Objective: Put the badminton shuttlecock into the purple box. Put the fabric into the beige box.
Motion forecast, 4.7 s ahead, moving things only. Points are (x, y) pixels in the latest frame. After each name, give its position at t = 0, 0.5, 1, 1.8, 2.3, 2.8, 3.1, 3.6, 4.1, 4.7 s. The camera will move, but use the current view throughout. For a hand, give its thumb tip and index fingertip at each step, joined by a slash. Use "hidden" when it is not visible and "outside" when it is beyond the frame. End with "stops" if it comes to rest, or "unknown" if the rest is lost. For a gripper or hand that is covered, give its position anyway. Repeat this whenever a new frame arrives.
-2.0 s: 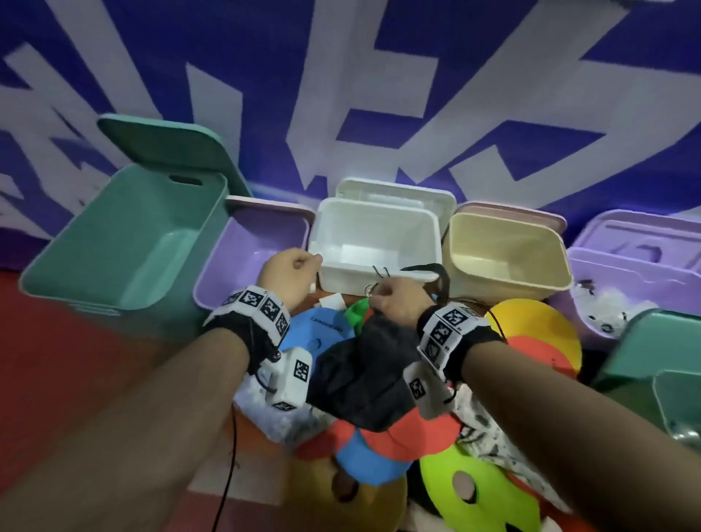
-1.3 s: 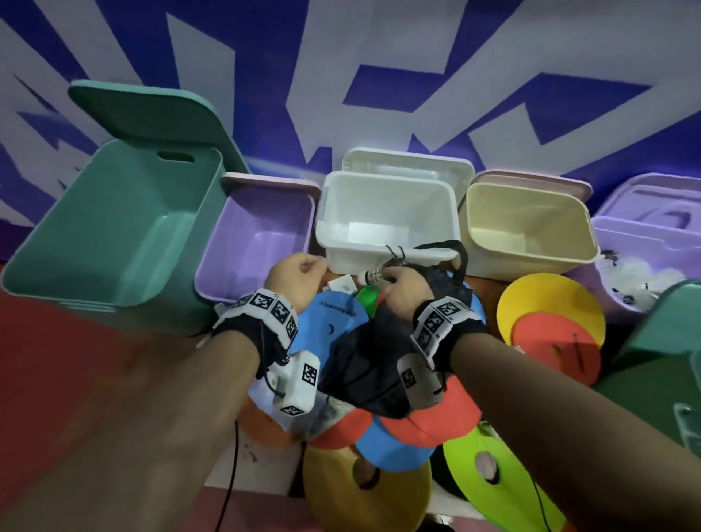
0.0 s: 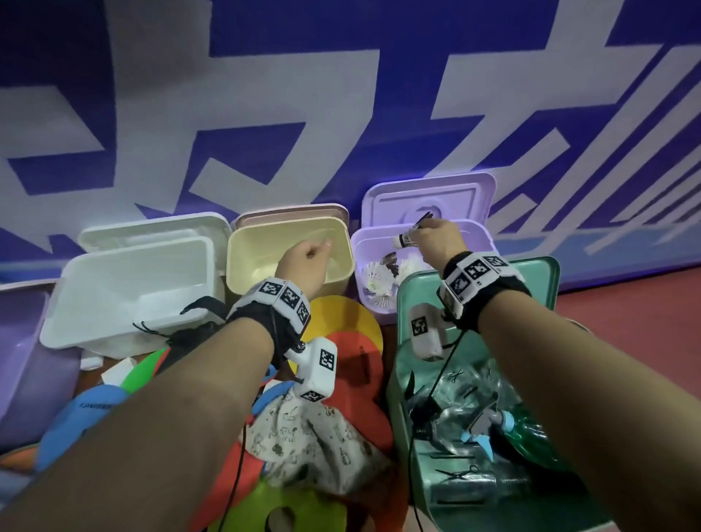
black feather shuttlecock: (412, 233) (391, 274) stops
cream patterned cloth: (312, 444) (312, 444) (312, 444) (312, 444) (299, 439) (251, 353) (224, 320) (163, 347) (189, 405) (190, 424)
left hand: (327, 239)/(330, 256) (307, 237)/(309, 254) (223, 258)/(230, 276) (222, 368)/(215, 390) (254, 386)/(231, 414) (223, 325)/(236, 306) (199, 284)/(222, 304) (110, 288)/(154, 309) (135, 347)/(150, 356) (132, 396)/(111, 399)
right hand: (406, 242)/(408, 244) (382, 230)/(383, 219) (244, 252)/(256, 246) (285, 405)/(322, 396) (317, 410)/(332, 433) (230, 276)/(221, 304) (210, 235)/(195, 263) (83, 316)/(123, 325) (150, 377)/(178, 399) (146, 418)/(204, 390)

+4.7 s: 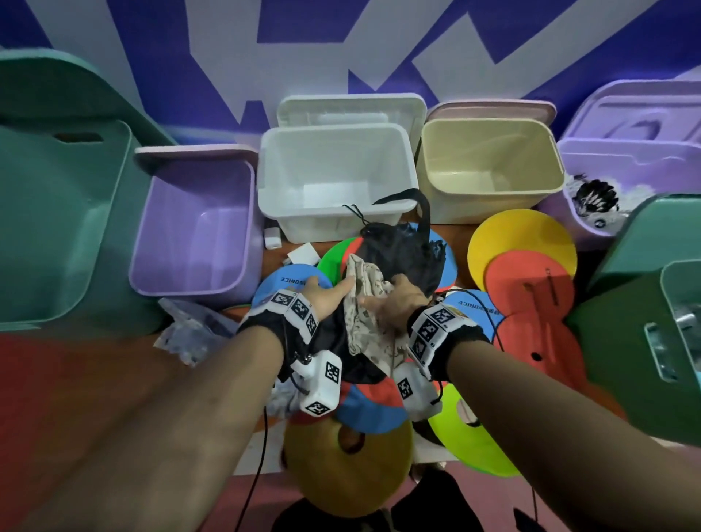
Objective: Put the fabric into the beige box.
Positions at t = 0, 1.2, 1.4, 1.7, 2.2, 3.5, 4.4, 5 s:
cream patterned cloth: (369, 313) (395, 263) (392, 271) (393, 277) (352, 295) (268, 344) (262, 351) (269, 332)
black drawstring fabric bag: (389, 269) (389, 269) (389, 269) (386, 295) (358, 366) (205, 382) (187, 394) (172, 373)
pale blue cloth: (194, 331) (194, 331) (194, 331) (194, 331) (194, 331) (181, 324) (166, 335) (169, 317)
left hand: (351, 275)/(311, 277) (396, 237)/(378, 239) (398, 224)/(389, 235) (376, 206)/(395, 234) (275, 275)/(304, 282) (181, 330)/(219, 325) (167, 339)/(227, 328) (151, 305)/(215, 302)
right hand: (356, 298)/(392, 284) (387, 252)/(403, 251) (385, 247)/(397, 261) (382, 264)/(385, 255) (340, 285)/(337, 275) (209, 358)/(249, 321) (201, 361)/(222, 346) (196, 331)/(206, 315)

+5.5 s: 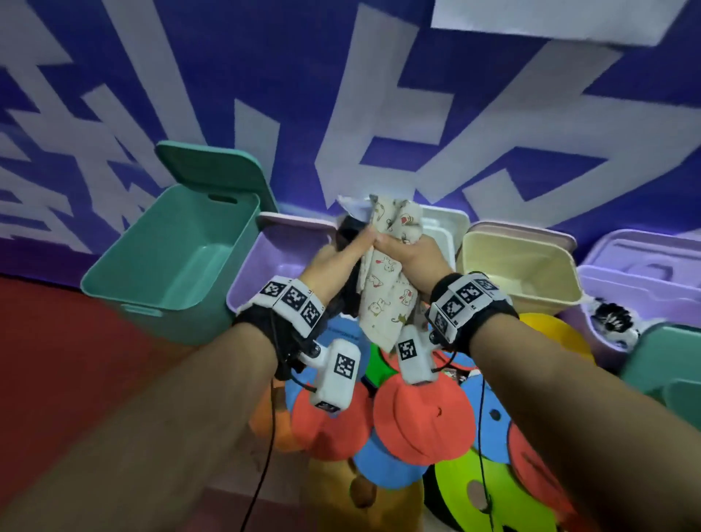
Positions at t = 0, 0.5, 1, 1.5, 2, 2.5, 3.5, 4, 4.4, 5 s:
cream patterned cloth: (389, 272) (576, 238) (678, 233) (651, 190) (610, 185) (608, 172) (557, 211) (526, 254) (523, 271) (531, 278)
black drawstring fabric bag: (349, 258) (520, 196) (614, 189) (585, 149) (550, 147) (545, 150) (518, 199) (498, 248) (509, 256) (495, 266)
left hand: (378, 223)/(378, 243) (537, 246)/(532, 228) (614, 237)/(597, 217) (595, 190)/(577, 174) (587, 185)/(563, 188) (575, 183)/(554, 181) (545, 216)/(514, 219) (520, 241)/(497, 239) (515, 229)/(502, 232) (508, 222)/(493, 248)
right hand: (372, 240)/(370, 242) (568, 173)/(524, 204) (664, 158)/(604, 190) (617, 194)/(585, 169) (569, 200)/(562, 175) (562, 199)/(569, 170) (530, 231)/(545, 218) (515, 261)/(536, 246) (518, 254)/(520, 253) (535, 249)/(533, 256)

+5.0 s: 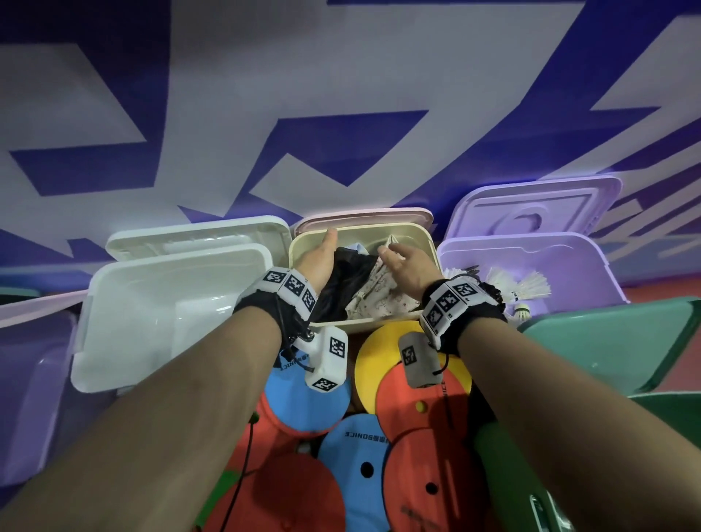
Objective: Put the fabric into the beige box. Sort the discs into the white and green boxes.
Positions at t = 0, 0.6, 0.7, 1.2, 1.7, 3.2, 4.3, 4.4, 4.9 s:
blue flat disc: (306, 393) (306, 393) (306, 393) (306, 393) (306, 393) (299, 387) (259, 417) (256, 417) (250, 419)
red flat disc: (257, 433) (257, 433) (257, 433) (257, 433) (257, 433) (233, 405) (216, 390) (210, 389) (190, 382)
left hand: (332, 223)/(333, 251) (254, 251)/(286, 266) (222, 279)/(255, 289) (83, 437)/(117, 433) (87, 474)/(110, 486) (268, 410)/(263, 421) (240, 429)/(241, 416) (232, 433)/(234, 416) (196, 432)/(199, 402)
right hand: (379, 248)/(386, 247) (348, 264)/(344, 260) (314, 284)/(312, 289) (191, 411)/(212, 407) (204, 492)/(202, 530) (321, 407)/(324, 409) (271, 407)/(265, 397) (265, 407)/(255, 401) (268, 435)/(263, 404)

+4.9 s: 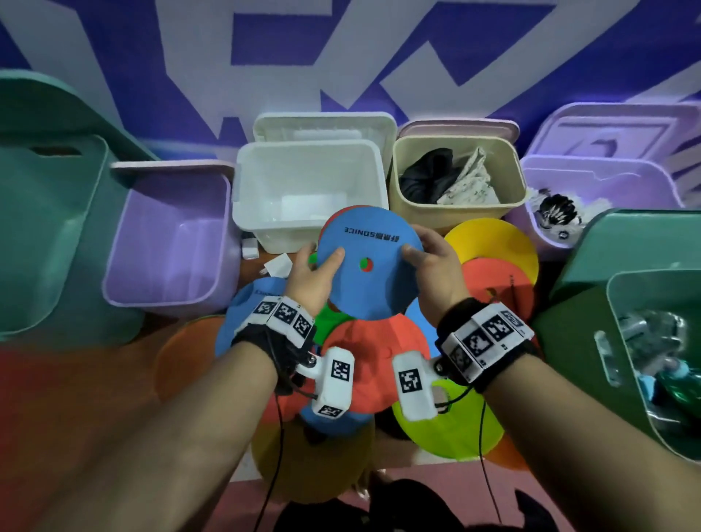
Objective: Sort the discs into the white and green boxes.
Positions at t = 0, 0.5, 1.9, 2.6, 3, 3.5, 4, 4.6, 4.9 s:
blue flat disc: (368, 263) (375, 334) (379, 366) (384, 339) (348, 313) (266, 349) (270, 354) (266, 334) (268, 332)
red flat disc: (372, 360) (372, 360) (348, 325) (378, 285) (343, 259) (260, 295) (260, 306) (261, 286) (266, 285)
blue flat disc: (254, 304) (254, 304) (254, 304) (254, 304) (254, 304) (254, 304) (254, 304) (248, 284) hidden
left hand: (348, 245)/(327, 249) (370, 321)/(367, 314) (366, 355)/(361, 356) (345, 324)/(350, 316) (325, 302)/(317, 283) (239, 345)/(234, 339) (249, 347)/(244, 336) (242, 327)/(241, 317) (245, 328)/(241, 319)
right hand: (403, 251)/(397, 233) (395, 333)/(403, 319) (405, 353)/(408, 351) (412, 325)/(423, 305) (376, 294)/(378, 266) (284, 326)/(284, 313) (276, 344)/(287, 322) (280, 321)/(290, 307) (284, 312)/(301, 292)

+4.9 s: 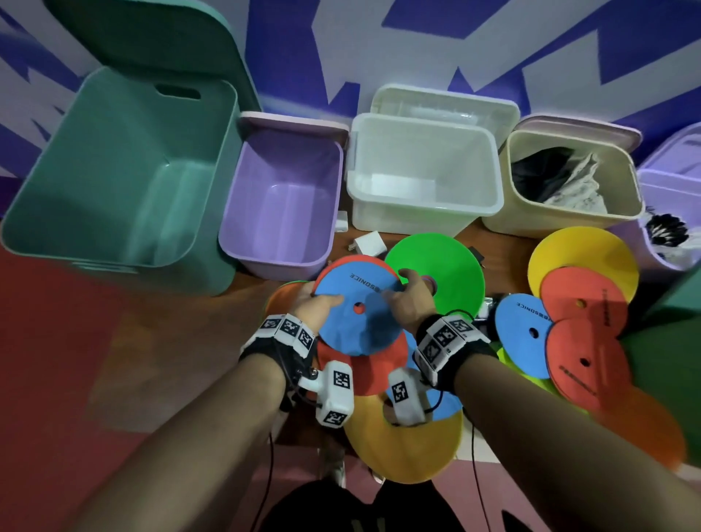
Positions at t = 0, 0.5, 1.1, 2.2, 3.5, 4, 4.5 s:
blue flat disc: (359, 307) (357, 305) (361, 341) (400, 378) (398, 374) (351, 345) (348, 337)
red flat disc: (356, 260) (360, 252) (370, 294) (410, 323) (408, 320) (361, 292) (357, 287)
blue flat disc: (349, 325) (349, 325) (349, 325) (349, 325) (349, 325) (353, 300) (353, 285)
left hand: (343, 299)/(339, 290) (347, 276)/(332, 271) (356, 319)/(336, 299) (395, 357)/(372, 341) unknown
right hand: (385, 290)/(398, 273) (386, 288)/(381, 276) (380, 320)/(386, 325) (430, 360)/(436, 355) (436, 357)/(440, 346) (390, 336)/(398, 325) (380, 327)/(377, 321)

